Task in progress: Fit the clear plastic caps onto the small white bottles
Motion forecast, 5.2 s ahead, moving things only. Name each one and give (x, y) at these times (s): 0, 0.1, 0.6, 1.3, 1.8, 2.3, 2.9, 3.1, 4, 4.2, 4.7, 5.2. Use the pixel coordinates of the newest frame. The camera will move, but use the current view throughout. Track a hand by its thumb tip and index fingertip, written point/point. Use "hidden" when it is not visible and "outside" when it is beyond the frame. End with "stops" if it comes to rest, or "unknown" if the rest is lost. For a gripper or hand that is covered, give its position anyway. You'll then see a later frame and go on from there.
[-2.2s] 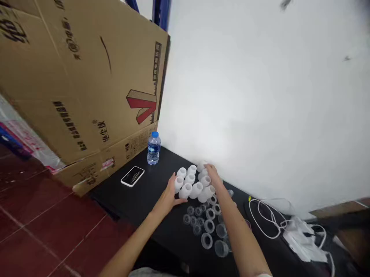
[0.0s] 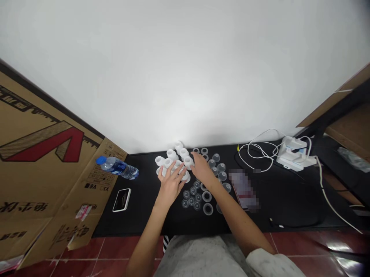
clear plastic dome cap: (220, 208) (220, 208) (220, 208) (220, 208) (220, 208) (221, 207) (215, 198) (214, 198) (217, 194) stops
left hand: (183, 178)/(189, 168) (182, 178)/(189, 167) (186, 203)/(184, 190) (183, 192)/(185, 186) (188, 198)/(191, 194) (186, 205)/(187, 199) (187, 193)/(188, 190) (186, 197)/(188, 193) (196, 208)/(196, 204) (194, 205)/(196, 201) (183, 201)/(183, 200) (177, 195)/(179, 190)
right hand: (193, 165)/(190, 155) (190, 164)/(188, 159) (208, 180)/(205, 180) (210, 187)/(205, 188) (224, 197)/(222, 194) (219, 208)/(225, 200) (214, 202)/(217, 196) (213, 202)/(216, 195) (218, 201)/(220, 190) (219, 201)/(220, 194) (212, 212)/(212, 205) (207, 211)/(207, 204)

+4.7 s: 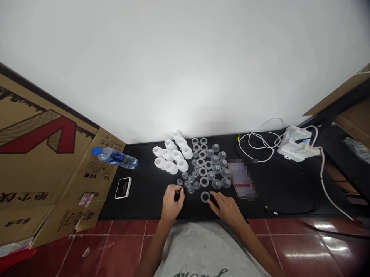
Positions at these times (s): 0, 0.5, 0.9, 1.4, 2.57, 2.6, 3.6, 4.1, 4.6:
clear bottle nipple: (191, 189) (191, 189) (191, 189) (191, 189) (191, 189) (191, 189) (216, 195) (213, 194) (209, 194)
left hand: (181, 190)/(182, 188) (176, 184)/(178, 179) (180, 182)/(183, 175) (187, 201)/(179, 185) (183, 195)/(182, 188) (187, 195)/(186, 189) (203, 196)/(205, 189) (205, 201)/(208, 198) (207, 201)/(206, 188)
right hand: (210, 200)/(209, 193) (205, 199)/(205, 192) (207, 195)/(206, 192) (212, 202)/(210, 198) (224, 194)/(219, 185) (225, 193)/(219, 185) (217, 196)/(216, 189) (211, 198)/(213, 189) (213, 197)/(212, 194)

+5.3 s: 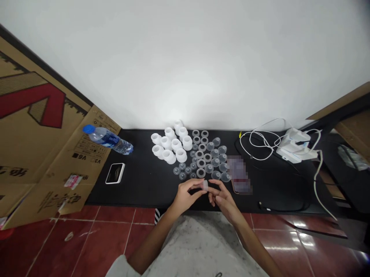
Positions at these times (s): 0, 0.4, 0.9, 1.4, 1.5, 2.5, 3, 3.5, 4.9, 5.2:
small white bottle: (181, 155) (181, 155) (181, 155) (181, 155) (181, 155) (181, 155) (181, 155) (181, 155) (185, 163) (186, 182)
left hand: (205, 192)/(204, 181) (205, 192)/(205, 184) (205, 190)/(204, 182) (200, 191)/(198, 183) (200, 192)/(198, 183) (201, 193)/(199, 184) (199, 191)/(199, 182) (200, 192)/(198, 183) (184, 172)/(187, 172) (185, 181)/(176, 165)
right hand: (216, 195)/(210, 181) (211, 202)/(209, 184) (207, 196)/(206, 180) (232, 182)/(253, 169) (234, 181)/(253, 169) (231, 178)/(233, 173) (221, 176)/(221, 172) (204, 188)/(204, 178) (203, 189)/(203, 180) (206, 183)/(208, 180)

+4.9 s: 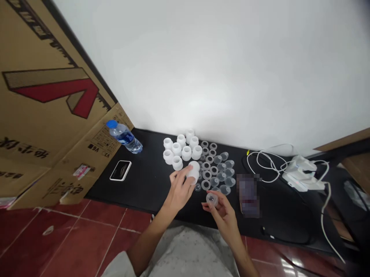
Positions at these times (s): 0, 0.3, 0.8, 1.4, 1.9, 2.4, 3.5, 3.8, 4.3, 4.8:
small white bottle: (193, 172) (192, 192) (201, 200) (193, 208) (195, 202) (197, 202) (197, 199) (197, 199) (196, 201) (193, 206)
clear plastic screw ring: (212, 199) (214, 195) (217, 192) (209, 201) (211, 198) (213, 201) (214, 199) (213, 200) (212, 202) (209, 211)
clear bottle nipple: (212, 199) (214, 195) (220, 190) hidden hidden hidden hidden hidden hidden hidden
left hand: (192, 181)/(195, 182) (193, 191)/(184, 172) (205, 202)/(205, 189) (196, 194)/(198, 200) (200, 199)/(196, 195) (201, 202)/(198, 195) (200, 205)/(200, 193) (199, 204)/(200, 193) (198, 206)/(201, 196) (193, 211)/(198, 199)
right hand: (210, 203)/(210, 193) (215, 197)/(215, 194) (222, 190)/(218, 189) (213, 202)/(208, 197) (209, 200)/(211, 187) (209, 208)/(210, 189) (210, 205)/(208, 192) (208, 205)/(209, 193) (209, 206)/(210, 196) (205, 216)/(206, 203)

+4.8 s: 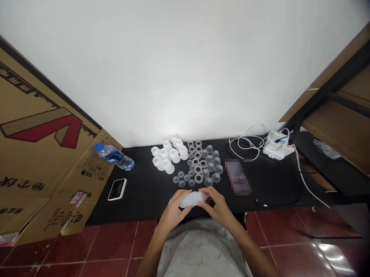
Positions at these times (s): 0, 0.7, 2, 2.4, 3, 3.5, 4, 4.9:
small white bottle: (191, 200) (186, 193) (184, 196) (183, 196) (184, 195) (183, 196) (184, 196) (185, 200)
clear plastic screw ring: (202, 197) (195, 187) (194, 191) (194, 190) (194, 190) (195, 191) (196, 191) (193, 192)
clear plastic dome cap: (209, 182) (207, 183) (201, 191) (199, 191) (199, 190) (209, 186) (202, 189) (193, 190)
left hand: (190, 204)/(192, 191) (187, 197)/(185, 188) (187, 199)/(183, 190) (187, 199)/(184, 190) (188, 199)/(184, 189) (186, 200)/(181, 192) (188, 200)/(183, 193) (191, 204)/(185, 194)
right hand: (199, 203)/(199, 192) (208, 184)/(210, 178) (195, 195)/(200, 186) (193, 194)/(194, 186) (194, 193)/(195, 186) (215, 182)/(213, 181) (206, 189)/(205, 182) (195, 194)/(197, 186)

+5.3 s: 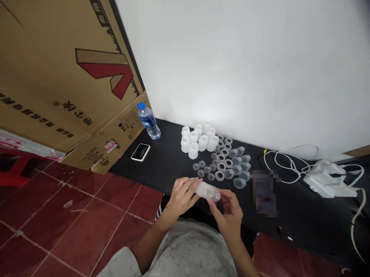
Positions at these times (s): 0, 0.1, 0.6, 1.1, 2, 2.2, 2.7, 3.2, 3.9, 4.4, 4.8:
small white bottle: (202, 189) (204, 189) (186, 167) (185, 162) stops
clear plastic screw ring: (211, 193) (212, 192) (183, 163) (183, 158) stops
clear plastic screw ring: (220, 175) (220, 175) (220, 175) (220, 175) (220, 175) (221, 180) (219, 183) (219, 184) (224, 190) (222, 185) (220, 186)
clear plastic dome cap: (215, 195) (216, 193) (182, 161) (183, 156) stops
clear bottle nipple: (211, 177) (211, 177) (211, 177) (211, 177) (215, 182) (235, 186) (221, 186) (218, 183) (221, 190) (220, 184) (219, 185)
left hand: (199, 192)/(203, 181) (201, 193)/(205, 180) (190, 172)/(185, 168) (186, 171)/(176, 164) (215, 183)/(219, 183) (223, 184)/(225, 174) (218, 186)/(217, 179) (220, 189)/(219, 181) (223, 196)/(222, 187) (219, 187)/(220, 183) (216, 186)/(220, 186)
right hand: (210, 200)/(215, 190) (209, 198)/(214, 188) (222, 192)/(220, 183) (224, 186)/(219, 181) (226, 186)/(223, 186) (242, 188)/(237, 190) (223, 192)/(220, 191) (220, 197)/(215, 185) (223, 196)/(216, 190) (223, 190)/(220, 191) (222, 189)/(222, 193)

